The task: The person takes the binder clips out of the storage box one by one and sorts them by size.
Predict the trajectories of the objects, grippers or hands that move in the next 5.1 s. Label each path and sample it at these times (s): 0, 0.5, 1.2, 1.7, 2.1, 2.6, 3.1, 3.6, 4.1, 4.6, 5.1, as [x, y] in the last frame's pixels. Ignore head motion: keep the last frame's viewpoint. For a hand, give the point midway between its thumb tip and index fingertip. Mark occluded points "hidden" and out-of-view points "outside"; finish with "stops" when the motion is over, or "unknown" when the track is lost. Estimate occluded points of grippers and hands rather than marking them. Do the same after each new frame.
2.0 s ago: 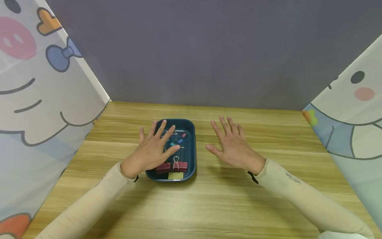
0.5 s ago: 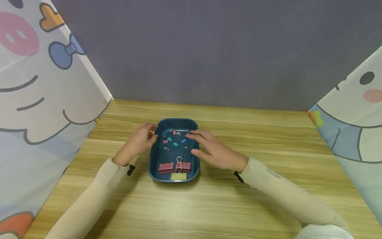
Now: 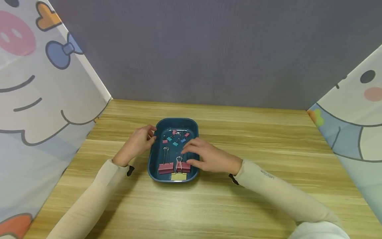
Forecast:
large yellow binder clip: [178, 177] [178, 177] [178, 177] [177, 176] [176, 176] [175, 176] [175, 172] [180, 159] [189, 145] [200, 138] [207, 132]
right hand: [183, 160] [179, 171] [179, 180] [180, 181] [178, 180] [179, 181] [178, 176] [183, 162] [194, 149] [204, 142] [211, 136]

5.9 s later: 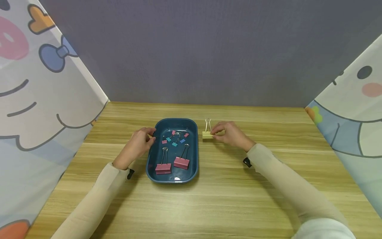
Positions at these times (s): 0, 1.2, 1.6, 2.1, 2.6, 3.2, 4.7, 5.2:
right hand: [212, 137] [209, 142] [210, 139] [206, 136] [196, 143] [183, 153] [180, 168] [181, 168]

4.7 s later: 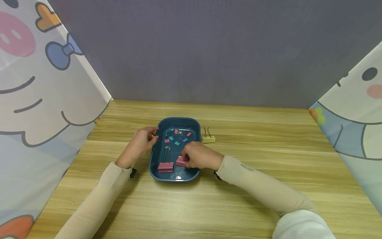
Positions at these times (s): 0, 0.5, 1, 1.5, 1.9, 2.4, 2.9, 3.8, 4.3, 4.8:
large pink binder clip: [183, 161] [182, 162] [181, 163] [181, 162] [181, 158] [187, 151] [201, 142] [220, 138] stops
right hand: [183, 167] [183, 167] [183, 166] [182, 167] [181, 163] [189, 155] [203, 147] [223, 142] [227, 141] [226, 141]

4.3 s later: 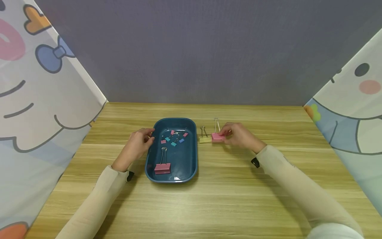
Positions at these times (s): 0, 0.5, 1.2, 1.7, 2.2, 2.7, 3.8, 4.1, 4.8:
right hand: [223, 140] [222, 140] [220, 142] [219, 142] [212, 137] [201, 141] [175, 156] [171, 159] [164, 173]

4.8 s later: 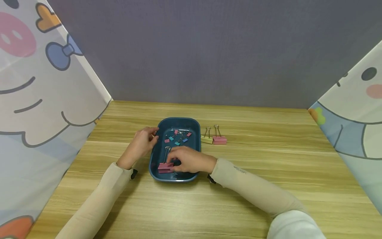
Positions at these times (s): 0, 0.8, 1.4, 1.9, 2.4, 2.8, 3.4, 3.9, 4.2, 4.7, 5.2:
large pink binder clip: [166, 167] [166, 167] [167, 168] [172, 160] [183, 149] [195, 142] [216, 135] [227, 135] [233, 136] [236, 138] [234, 139]
right hand: [167, 171] [169, 172] [170, 172] [175, 164] [188, 154] [200, 147] [221, 141] [233, 141] [239, 141] stops

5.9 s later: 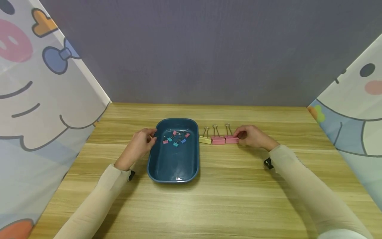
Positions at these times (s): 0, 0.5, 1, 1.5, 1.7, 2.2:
right hand: [237, 141] [225, 134] [206, 135] [190, 139] [185, 142] unknown

